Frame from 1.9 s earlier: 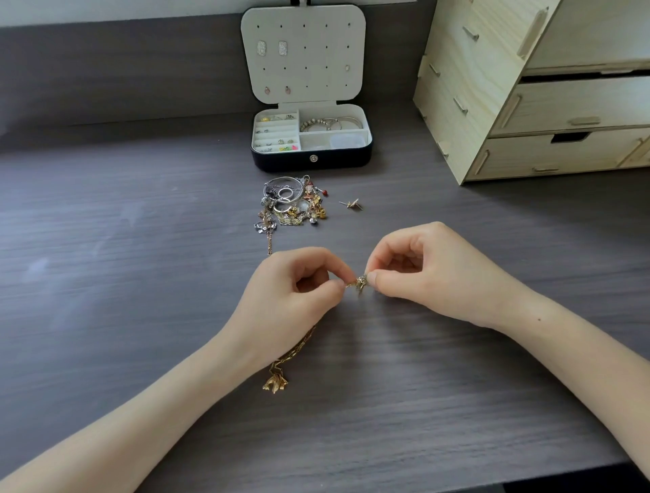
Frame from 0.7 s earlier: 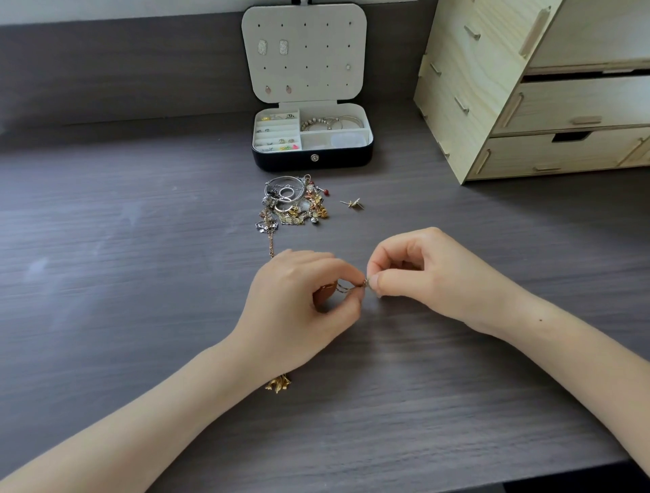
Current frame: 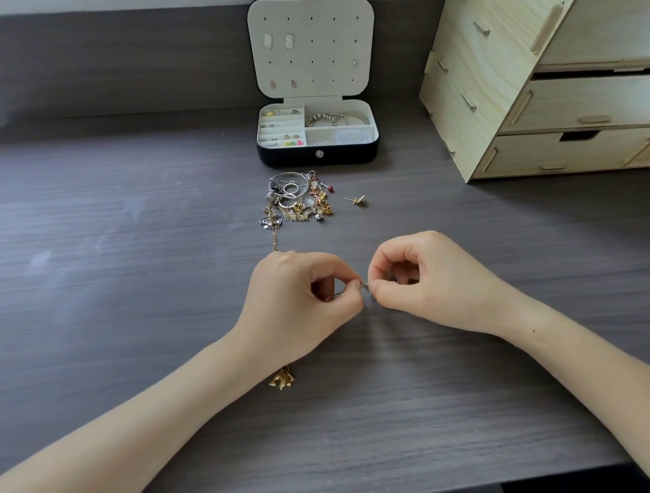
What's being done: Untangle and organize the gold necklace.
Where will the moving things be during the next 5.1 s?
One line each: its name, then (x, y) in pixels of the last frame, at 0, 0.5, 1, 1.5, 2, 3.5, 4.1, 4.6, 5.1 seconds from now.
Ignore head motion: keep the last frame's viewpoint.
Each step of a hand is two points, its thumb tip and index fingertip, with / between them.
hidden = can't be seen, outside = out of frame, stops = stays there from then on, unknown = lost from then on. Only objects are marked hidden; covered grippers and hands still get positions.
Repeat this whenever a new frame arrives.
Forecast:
gold necklace with gold pendant: (285, 372) (282, 371) (305, 334) (305, 334) (305, 334) (311, 318) (309, 318) (310, 335) (311, 327)
thin silver necklace: (367, 286) (368, 285) (380, 285) (378, 294) (390, 302) (387, 292) (388, 287) stops
left hand: (358, 281)/(363, 294) (357, 286)/(354, 301) (366, 282)/(358, 288) (362, 277)/(360, 282) (360, 274)/(362, 277) (337, 260)/(338, 262) (356, 259)/(354, 258) (360, 274)/(380, 267) (358, 272)/(376, 278)
right hand: (365, 288)/(372, 298) (364, 285)/(376, 295) (385, 281)/(388, 288) (381, 291)/(384, 295) (357, 274)/(362, 289) (368, 270)/(374, 279) (367, 269)/(371, 276) (370, 265)/(371, 276) (373, 267)/(372, 279)

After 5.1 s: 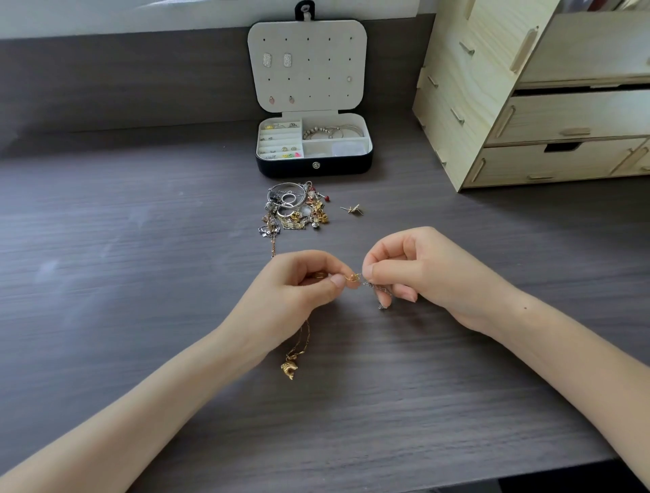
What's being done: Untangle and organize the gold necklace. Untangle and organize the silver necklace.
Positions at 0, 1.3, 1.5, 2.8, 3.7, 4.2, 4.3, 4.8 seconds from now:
gold necklace with gold pendant: (307, 330) (238, 309) (201, 298) (105, 249) stops
thin silver necklace: (378, 290) (382, 307) (355, 308) (310, 290) (320, 287) (321, 297) (324, 291) (324, 283)
left hand: (351, 277)/(368, 283) (206, 200)/(205, 206) (120, 191)/(122, 196) (301, 316)/(314, 289) (322, 300)/(317, 284) (320, 290)/(319, 294) stops
right hand: (367, 273)/(365, 284) (336, 266)/(344, 282) (306, 269)/(313, 285) (293, 258)/(300, 277) (319, 286)/(314, 287) (327, 286)/(331, 295) (331, 279)/(333, 288) (332, 272)/(330, 284)

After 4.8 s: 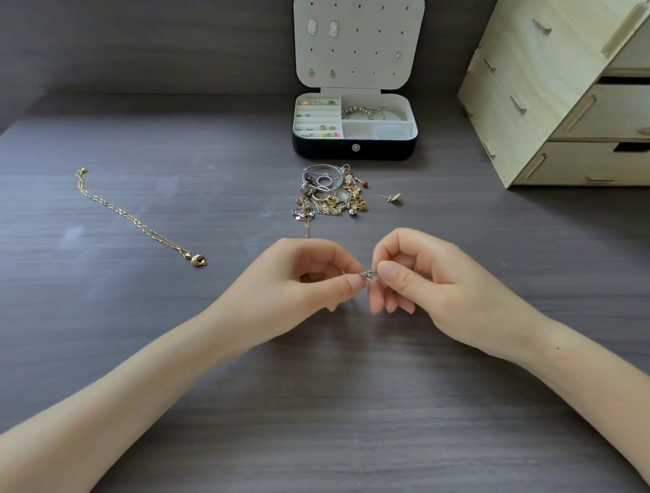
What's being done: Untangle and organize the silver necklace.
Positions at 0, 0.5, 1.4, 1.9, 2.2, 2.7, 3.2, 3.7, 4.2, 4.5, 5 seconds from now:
thin silver necklace: (368, 275) (356, 285) (355, 286) (362, 285) (363, 286) (349, 285) (366, 279) (363, 267) (351, 263) (356, 261) (361, 257)
left hand: (365, 282)/(364, 288) (365, 267)/(366, 290) (364, 279)/(367, 282) (364, 280)/(363, 280) (365, 279)/(359, 287) (356, 262)/(354, 279) (356, 273)/(351, 298) (369, 276)/(357, 284) (337, 255)/(332, 262) (340, 249)/(334, 261) (342, 236)/(355, 258)
right hand: (377, 265)/(373, 277) (368, 270)/(362, 279) (360, 279)/(352, 279) (370, 269)/(365, 289) (364, 270)/(369, 295) (353, 284)/(356, 294) (388, 266)/(381, 274) (382, 265)/(379, 266) (363, 277)/(353, 272) (360, 272)/(364, 278) (375, 246)/(383, 270)

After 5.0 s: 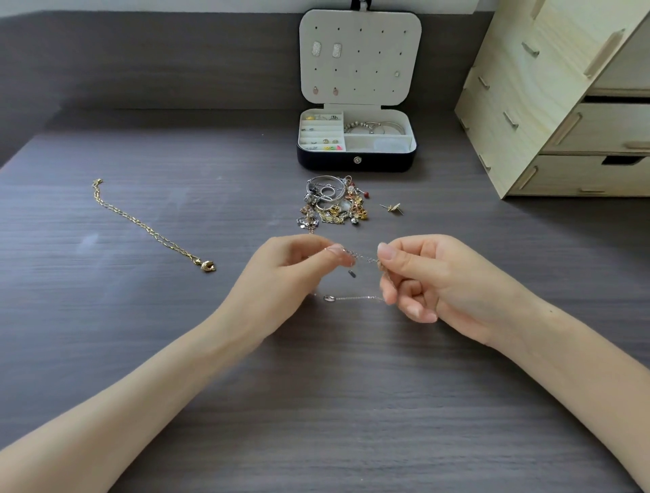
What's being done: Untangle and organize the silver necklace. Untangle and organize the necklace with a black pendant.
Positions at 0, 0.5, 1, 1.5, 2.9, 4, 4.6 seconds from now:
thin silver necklace: (364, 262) (363, 258) (365, 286) (379, 258) (341, 144) (87, 191) (130, 242)
left hand: (345, 242)/(357, 264) (342, 236)/(360, 290) (333, 223)/(326, 283) (301, 225)/(326, 217) (328, 183)/(333, 181) outside (68, 213)/(76, 212)
right hand: (377, 252)/(384, 275) (369, 258)/(395, 295) (385, 239)/(393, 254) (410, 225)/(419, 227) (337, 104)/(343, 125) (127, 242)/(119, 254) (204, 272)/(186, 270)

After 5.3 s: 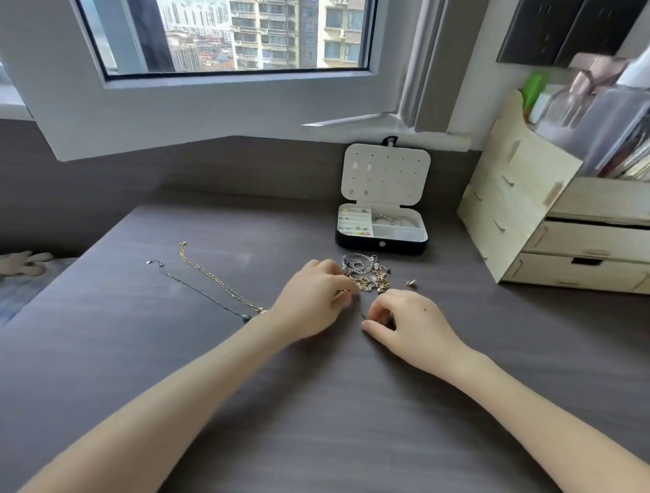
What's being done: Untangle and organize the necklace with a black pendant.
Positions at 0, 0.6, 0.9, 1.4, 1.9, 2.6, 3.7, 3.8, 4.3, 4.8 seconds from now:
tangled necklace with black pendant: (361, 308) (359, 341) (357, 339) (359, 335) (363, 333) (361, 333) (354, 328) (354, 326) (358, 331) (356, 338)
small gold charm: hidden (362, 342) (362, 341) hidden hidden (382, 351) (389, 299) stops
left hand: (346, 291)/(359, 288) (352, 339)/(367, 325) (348, 330)/(349, 328) (348, 344)/(347, 342) (353, 326)/(351, 328) (351, 310)/(347, 315) (311, 311)/(351, 326) (314, 315)/(356, 329) (365, 347)/(358, 336) (346, 341)/(352, 329)
right hand: (358, 318)/(368, 320) (403, 380)/(416, 379) (363, 337)/(370, 331) (360, 331)/(360, 332) (373, 323)/(376, 320) (366, 359)/(378, 357) (372, 336)/(378, 338) (375, 330)/(382, 334) (386, 292)/(389, 302) (383, 367)/(392, 371)

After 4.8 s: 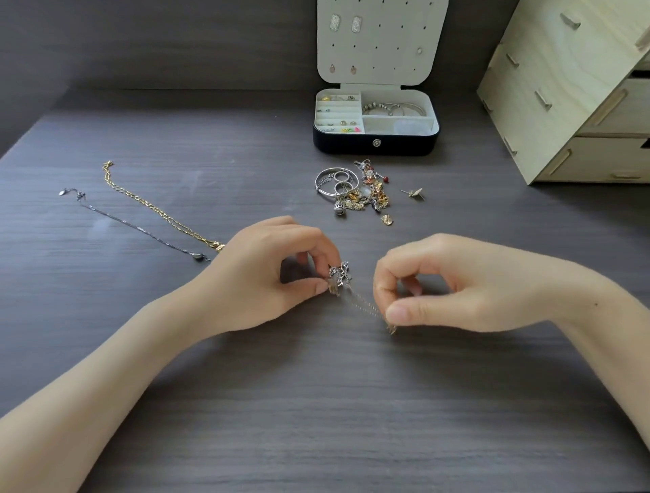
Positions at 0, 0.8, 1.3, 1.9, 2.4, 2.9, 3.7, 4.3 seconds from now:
tangled necklace with black pendant: (340, 278) (337, 280) (334, 272) (337, 265) (338, 257) (332, 250) (364, 264) (373, 255)
left hand: (329, 279)/(338, 263) (330, 248)/(314, 240) (305, 214)/(287, 224) (299, 205)/(290, 216) (296, 200)/(292, 211) (294, 196)/(291, 211) (339, 208)/(330, 217) (357, 207)/(346, 202)
right hand: (379, 314)/(391, 318) (342, 268)/(354, 269) (357, 236)/(370, 236) (358, 228)/(356, 219) (328, 282)/(343, 256) (366, 222)/(366, 237) (397, 259)/(400, 267) (397, 259)/(391, 236)

